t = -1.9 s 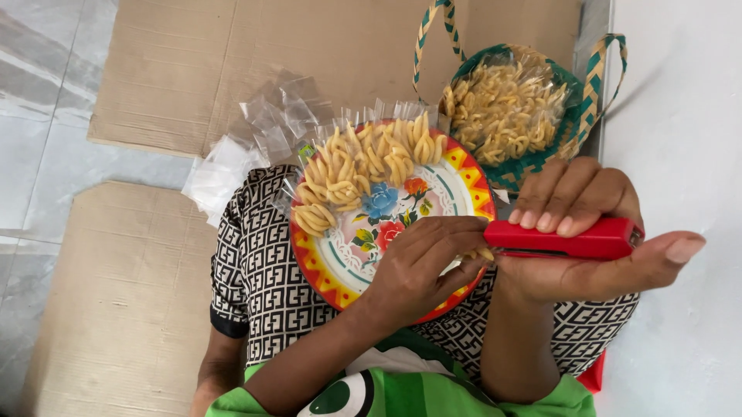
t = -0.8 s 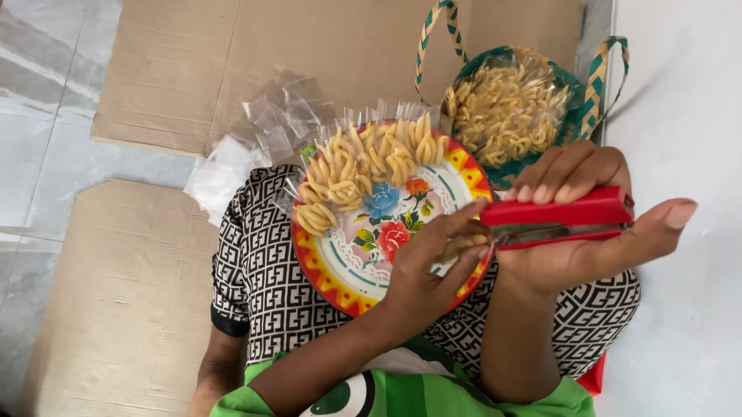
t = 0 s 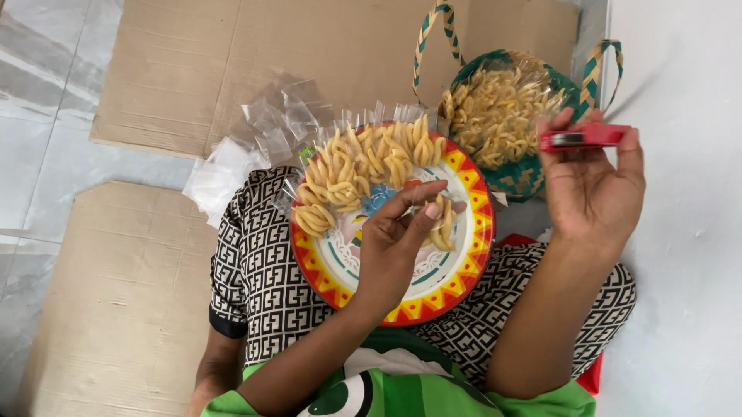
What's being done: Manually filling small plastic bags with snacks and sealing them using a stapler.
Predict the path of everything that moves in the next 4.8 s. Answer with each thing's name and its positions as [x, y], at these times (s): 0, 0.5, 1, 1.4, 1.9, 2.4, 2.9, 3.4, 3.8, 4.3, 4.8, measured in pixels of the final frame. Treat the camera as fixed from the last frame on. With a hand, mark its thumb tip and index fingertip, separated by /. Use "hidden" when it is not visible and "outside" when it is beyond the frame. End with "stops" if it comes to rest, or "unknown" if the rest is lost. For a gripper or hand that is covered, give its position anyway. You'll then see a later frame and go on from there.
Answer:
red stapler: [583, 138] [568, 147] [499, 188] [502, 183] [471, 211] [442, 193] [471, 164] [502, 186] [484, 185] [629, 168] [584, 145]
small clear bag of twisted snacks: [441, 224] [434, 222] [421, 229] [422, 231] [416, 239] [423, 226] [437, 226] [424, 219] [427, 211] [567, 147] [545, 143]
left hand: [435, 212]/[442, 187] [441, 225]/[432, 207] [440, 235]/[429, 212] [445, 236]/[432, 212] [450, 245]/[431, 203] [431, 227]/[419, 190] [440, 234]/[441, 220] [422, 223]/[431, 200] [421, 216]/[422, 189] [182, 154]/[162, 134] [205, 197]/[193, 186]
right hand: [634, 133]/[601, 120] [569, 174]/[590, 87] [484, 222]/[517, 144] [485, 213]/[515, 150] [460, 240]/[471, 186] [435, 219]/[443, 173] [463, 188]/[493, 125] [471, 187]/[465, 177] [458, 191]/[457, 186] [614, 139]/[618, 140] [560, 144]/[563, 141]

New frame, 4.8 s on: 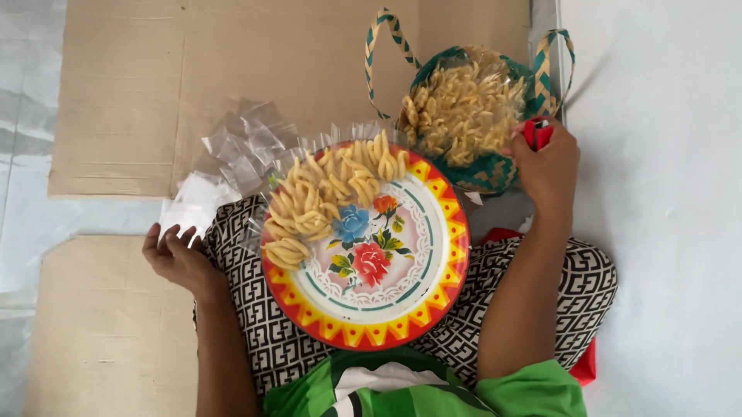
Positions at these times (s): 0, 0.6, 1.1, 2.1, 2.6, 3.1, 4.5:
red stapler: [537, 134] [500, 118] [523, 125] [514, 119] [463, 161] [448, 158] [448, 140]
green and tan woven basket: [467, 119] [477, 97] stops
left hand: [172, 236]/[159, 226] [175, 223]/[164, 214] [180, 228]/[170, 215] [182, 230]/[170, 216] [187, 231]/[174, 217] [188, 230]/[177, 216] [188, 224]/[177, 212]
right hand: [515, 136]/[517, 132] [493, 122]/[505, 110] [508, 130]/[528, 121] [500, 126]/[516, 112] [457, 178]/[473, 178] [445, 173]/[458, 172] [439, 149]/[435, 148]

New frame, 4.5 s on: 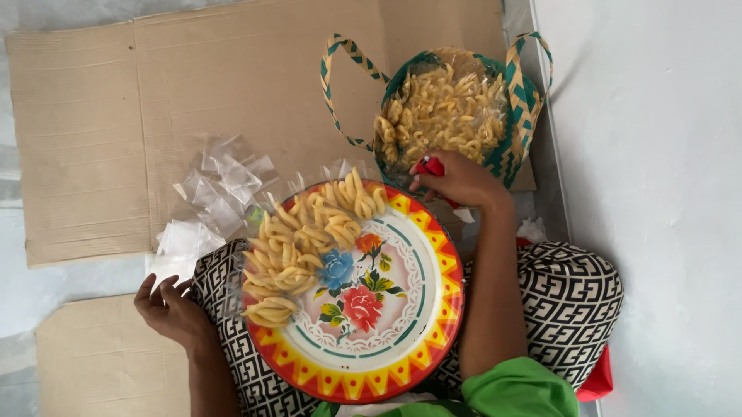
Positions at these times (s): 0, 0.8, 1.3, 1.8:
red stapler: [428, 167] [521, 165] [434, 245] [397, 248]
green and tan woven basket: [452, 120] [428, 178] stops
small clear bag of twisted snacks: [368, 195] [368, 195] [368, 195] [350, 214]
left hand: [167, 288]/[154, 277] [149, 298]/[117, 291] [323, 247]/[304, 236] [349, 297]/[344, 294]
right hand: [419, 178]/[416, 175] [492, 147]/[491, 133] [399, 243]/[391, 230] [368, 268]/[357, 248]

